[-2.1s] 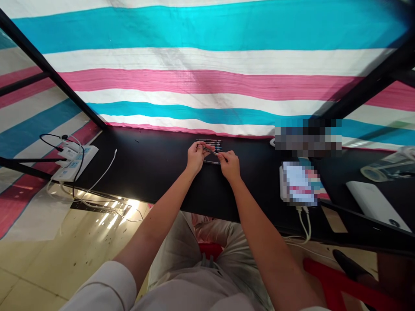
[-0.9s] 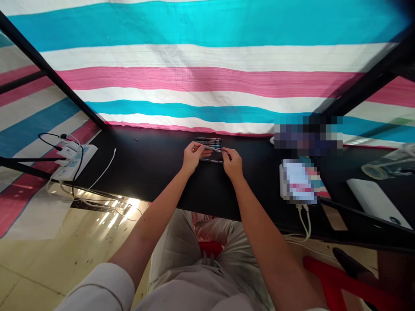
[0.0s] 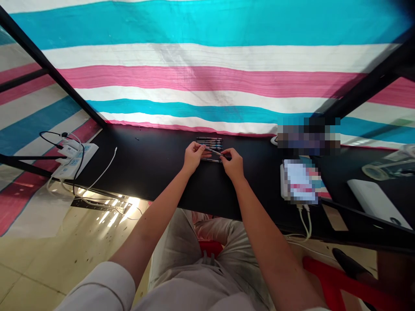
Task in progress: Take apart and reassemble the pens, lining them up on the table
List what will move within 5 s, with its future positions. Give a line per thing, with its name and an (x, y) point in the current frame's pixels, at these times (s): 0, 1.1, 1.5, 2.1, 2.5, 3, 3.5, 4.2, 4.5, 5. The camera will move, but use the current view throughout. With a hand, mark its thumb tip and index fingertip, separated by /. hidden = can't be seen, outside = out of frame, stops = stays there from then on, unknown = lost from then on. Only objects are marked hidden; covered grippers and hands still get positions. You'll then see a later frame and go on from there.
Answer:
clear pen with dark grip: (211, 150) (210, 150) (210, 151) (203, 146) stops
left hand: (207, 144)/(201, 149) (206, 143)/(201, 149) (207, 143)/(201, 149) (198, 139)/(194, 146) (195, 139)/(192, 145) (189, 139)/(190, 144) (192, 139)/(191, 144) stops

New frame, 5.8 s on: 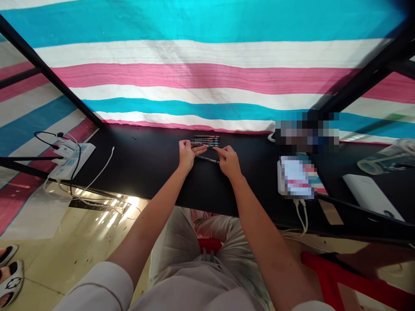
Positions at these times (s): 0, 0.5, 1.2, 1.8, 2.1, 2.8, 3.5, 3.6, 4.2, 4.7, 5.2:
clear pen with dark grip: (199, 144) (200, 145) (204, 146) (196, 144) (197, 145) (204, 147) (205, 148) stops
left hand: (189, 138)/(189, 142) (191, 138)/(190, 142) (210, 149)/(200, 146) (200, 142)/(188, 142) (200, 142)/(189, 142) (206, 146)/(196, 144) (209, 148)/(204, 147) (207, 146)/(204, 146) (209, 149)/(205, 145) (209, 147)/(205, 144) (208, 148)/(208, 146)

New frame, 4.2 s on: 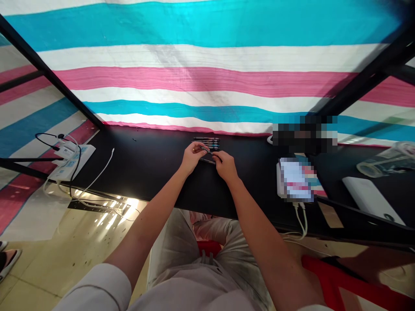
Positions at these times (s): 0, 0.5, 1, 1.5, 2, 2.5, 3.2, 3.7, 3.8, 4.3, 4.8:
right hand: (214, 156)/(210, 155) (215, 156)/(211, 154) (216, 156)/(211, 156) (216, 155)/(211, 156) (216, 155)/(212, 156) (214, 156)/(212, 155) (214, 155)/(213, 152) (215, 155)/(213, 154) (216, 155)/(212, 156) (215, 157)/(211, 157) (216, 153)/(217, 148)

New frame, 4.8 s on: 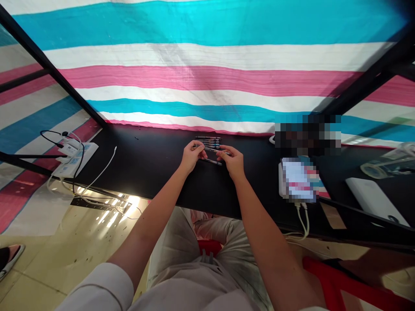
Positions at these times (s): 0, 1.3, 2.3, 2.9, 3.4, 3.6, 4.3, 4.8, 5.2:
clear pen with dark grip: (211, 149) (226, 149) (225, 149) (211, 149) stops
clear pen with dark grip: (210, 161) (210, 161) (210, 161) (210, 161) (210, 161) (208, 160) (204, 153) (207, 154) (207, 149)
left hand: (207, 144)/(203, 146) (191, 136)/(210, 147) (190, 136)/(210, 147) (206, 147)/(201, 148) (200, 150)/(201, 149) (198, 150)/(199, 149) (184, 132)/(199, 141) (191, 133)/(191, 147) (206, 146)/(205, 141)
right hand: (218, 152)/(219, 147) (239, 147)/(230, 143) (239, 147)/(230, 143) (221, 152)/(224, 148) (227, 154)/(223, 153) (220, 157)/(217, 158) (211, 156)/(210, 160) (210, 159)/(213, 165) (215, 155)/(215, 160)

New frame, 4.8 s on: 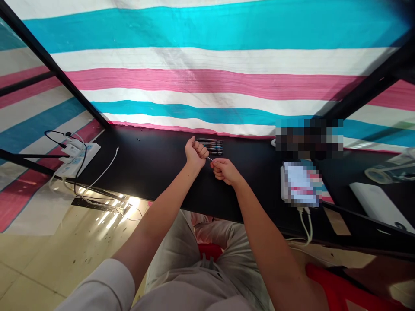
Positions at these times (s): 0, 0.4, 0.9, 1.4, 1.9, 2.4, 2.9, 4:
left hand: (192, 135)/(193, 149) (208, 148)/(207, 143) (205, 148)/(201, 151) (205, 149)/(199, 154) (209, 152)/(200, 156) (208, 150)/(199, 157) (208, 150)/(199, 157) (197, 145)/(192, 152)

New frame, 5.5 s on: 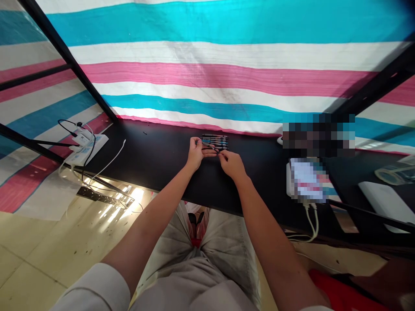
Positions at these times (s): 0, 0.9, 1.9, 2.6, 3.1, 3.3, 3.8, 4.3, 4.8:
clear pen with dark grip: (209, 147) (207, 146) (210, 148) (214, 150) stops
left hand: (204, 137)/(201, 141) (199, 139)/(201, 142) (204, 138)/(202, 143) (214, 148)/(212, 147) (215, 148)/(212, 149) (214, 151)/(213, 149) (213, 151)/(212, 149) (214, 152)/(213, 151) (212, 149)/(212, 149)

